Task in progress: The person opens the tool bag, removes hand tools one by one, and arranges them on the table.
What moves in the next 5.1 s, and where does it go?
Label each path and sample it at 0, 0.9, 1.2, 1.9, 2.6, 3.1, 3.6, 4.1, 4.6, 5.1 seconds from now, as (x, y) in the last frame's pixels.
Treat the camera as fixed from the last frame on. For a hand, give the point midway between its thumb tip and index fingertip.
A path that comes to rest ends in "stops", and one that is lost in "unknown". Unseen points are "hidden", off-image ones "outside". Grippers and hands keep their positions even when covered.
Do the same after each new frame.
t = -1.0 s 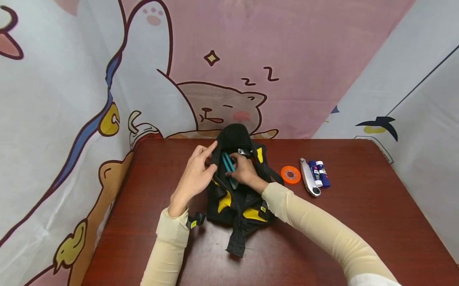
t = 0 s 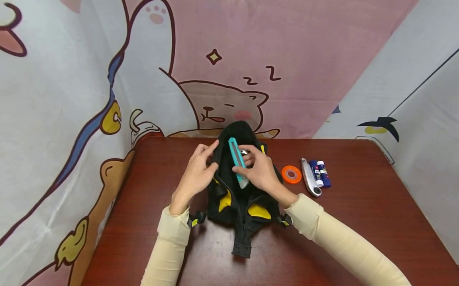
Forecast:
teal utility knife: (238, 163) (284, 149) (301, 149) (332, 160) (335, 172) (335, 174) stops
right hand: (241, 158) (289, 144) (307, 144) (339, 156) (343, 167) (342, 171) (342, 173) (345, 170) (336, 147) (307, 135)

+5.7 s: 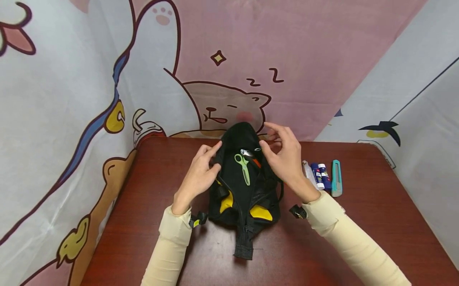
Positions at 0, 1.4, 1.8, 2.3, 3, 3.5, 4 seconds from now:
black and orange utility knife: (256, 162) hidden hidden hidden hidden hidden (245, 167)
right hand: (268, 133) (238, 154) (240, 155) (242, 156) (245, 160) stops

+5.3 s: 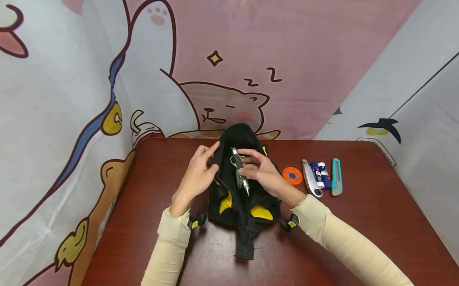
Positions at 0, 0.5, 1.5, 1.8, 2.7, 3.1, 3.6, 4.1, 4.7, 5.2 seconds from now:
black and orange utility knife: (240, 171) (251, 169) (298, 171) (319, 171) (353, 180) stops
right hand: (244, 160) (256, 158) (306, 161) (328, 163) (359, 172) (361, 175) (359, 177) (358, 177) (357, 176) (360, 170)

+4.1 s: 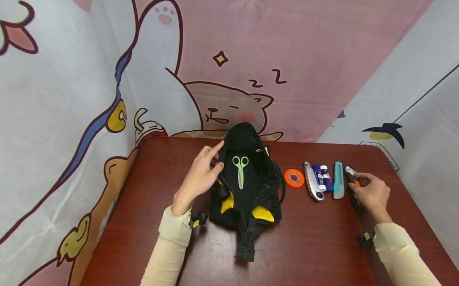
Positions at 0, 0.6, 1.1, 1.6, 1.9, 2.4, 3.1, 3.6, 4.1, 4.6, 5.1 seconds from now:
right hand: (361, 180) (359, 180) (362, 174) (352, 156) (332, 146) (294, 132) (256, 129) (240, 147) (236, 155) (238, 158) (239, 160)

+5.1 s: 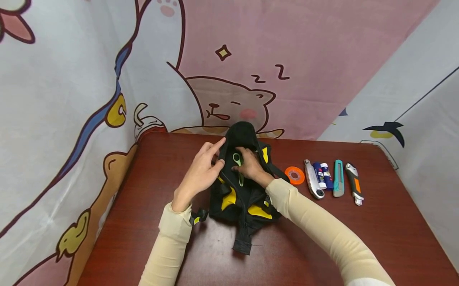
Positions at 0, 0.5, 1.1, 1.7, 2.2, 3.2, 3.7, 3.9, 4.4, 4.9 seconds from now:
light green scissors: (240, 167) (239, 170) (238, 174) (238, 171) (240, 170) (266, 155) (300, 150) (317, 149) (352, 156) (368, 165)
right hand: (239, 158) (239, 161) (237, 165) (236, 162) (238, 160) (268, 139) (306, 135) (325, 136) (364, 144) (382, 153)

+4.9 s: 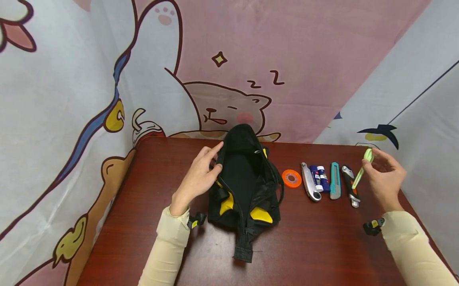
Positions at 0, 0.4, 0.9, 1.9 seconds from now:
light green scissors: (363, 167) (370, 173) (366, 181) (367, 186)
right hand: (376, 155) (379, 163) (371, 172) (367, 177)

